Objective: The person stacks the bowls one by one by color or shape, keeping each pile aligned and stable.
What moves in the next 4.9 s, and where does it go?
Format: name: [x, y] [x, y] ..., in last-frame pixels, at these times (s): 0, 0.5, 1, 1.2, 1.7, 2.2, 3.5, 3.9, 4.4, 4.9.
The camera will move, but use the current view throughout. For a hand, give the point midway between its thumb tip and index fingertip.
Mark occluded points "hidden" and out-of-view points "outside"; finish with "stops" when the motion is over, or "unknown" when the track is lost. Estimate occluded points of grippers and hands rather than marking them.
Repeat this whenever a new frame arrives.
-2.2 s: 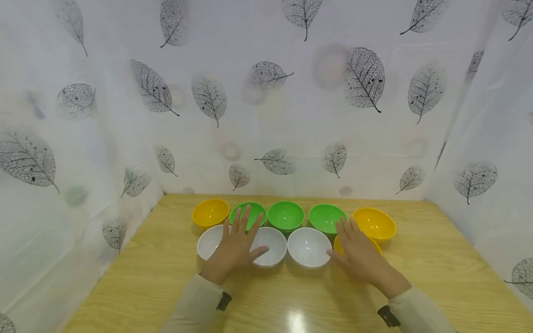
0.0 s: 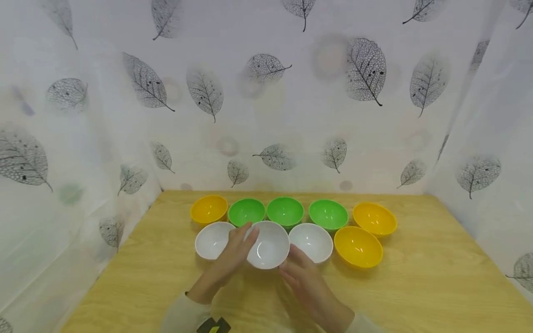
white bowl: [267, 245] [278, 247] [287, 269] [292, 280] [295, 296] [294, 295] stops
left hand: [254, 226] [263, 250] [274, 271] [278, 282] [282, 301] [281, 299] [231, 240] [182, 212] [178, 219] [197, 227]
right hand: [284, 254] [295, 256] [303, 272] [306, 282] [307, 298] [307, 296] [306, 250] [261, 229] [243, 233] [240, 235]

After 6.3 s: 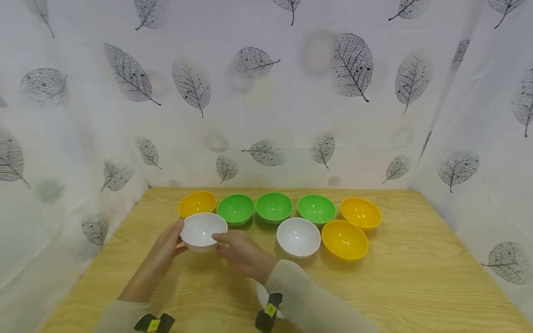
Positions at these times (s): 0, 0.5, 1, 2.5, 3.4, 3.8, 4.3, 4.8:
white bowl: [203, 231] [208, 222] [217, 218] [271, 250] [285, 285] stops
left hand: [184, 221] [186, 215] [191, 216] [251, 252] [270, 284] stops
right hand: [214, 234] [223, 229] [233, 221] [289, 249] [300, 284] stops

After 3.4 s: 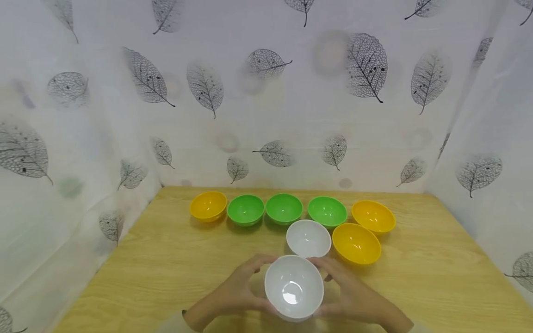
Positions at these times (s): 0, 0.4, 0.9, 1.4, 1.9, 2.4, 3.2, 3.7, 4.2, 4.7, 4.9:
white bowl: [308, 239] [308, 239] [308, 239] [308, 239] [308, 239] [308, 239] [308, 239] [307, 239] [311, 236] [313, 230] [316, 229]
left hand: [279, 286] [281, 288] [279, 288] [280, 289] [272, 254] [265, 210] [289, 225] [289, 225] [290, 222] stops
right hand: [310, 286] [308, 289] [307, 289] [308, 288] [314, 270] [336, 236] [325, 241] [325, 242] [326, 237] [331, 235] [331, 232]

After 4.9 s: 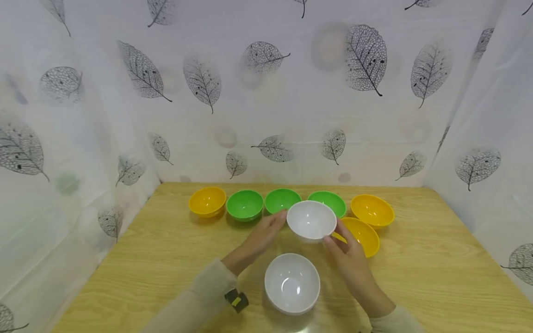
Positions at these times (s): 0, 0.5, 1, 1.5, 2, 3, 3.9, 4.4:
white bowl: [311, 222] [310, 220] [308, 225] [301, 237] [300, 248] [295, 278] [292, 280] [290, 282]
left hand: [287, 212] [290, 216] [286, 217] [285, 229] [284, 244] [280, 273] [279, 278] [278, 279]
right hand: [329, 225] [328, 226] [329, 231] [325, 240] [320, 250] [315, 281] [308, 285] [307, 285]

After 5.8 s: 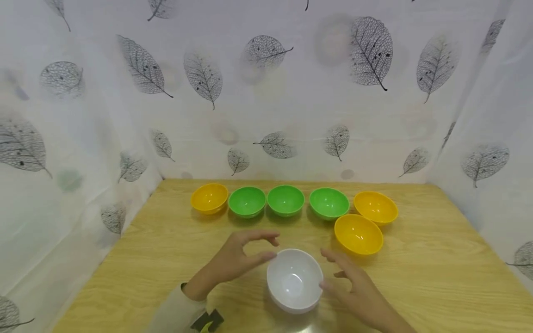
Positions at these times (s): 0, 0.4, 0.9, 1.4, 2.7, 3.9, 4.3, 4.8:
yellow bowl: [359, 235] [359, 235] [359, 235] [359, 235] [361, 236] [366, 216] [363, 218] [358, 219]
left hand: [277, 246] [273, 193] [319, 184] [336, 214] [346, 224] [350, 206] [344, 206] [343, 211]
right hand: [321, 268] [350, 243] [388, 223] [393, 224] [379, 229] [384, 221] [380, 225] [377, 226]

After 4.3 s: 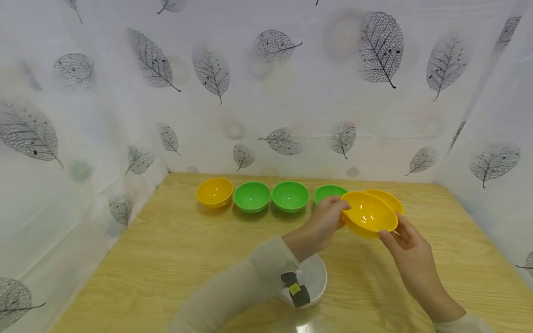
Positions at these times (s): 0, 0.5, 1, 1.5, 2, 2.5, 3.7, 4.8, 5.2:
yellow bowl: [369, 215] [365, 215] [352, 220] [342, 225] [325, 237] [310, 254] [299, 270] stops
left hand: [350, 202] [349, 207] [333, 216] [319, 215] [305, 227] [293, 246] [283, 265] stops
right hand: [385, 222] [383, 223] [374, 227] [363, 227] [346, 238] [327, 257] [314, 271] [315, 272] [318, 261]

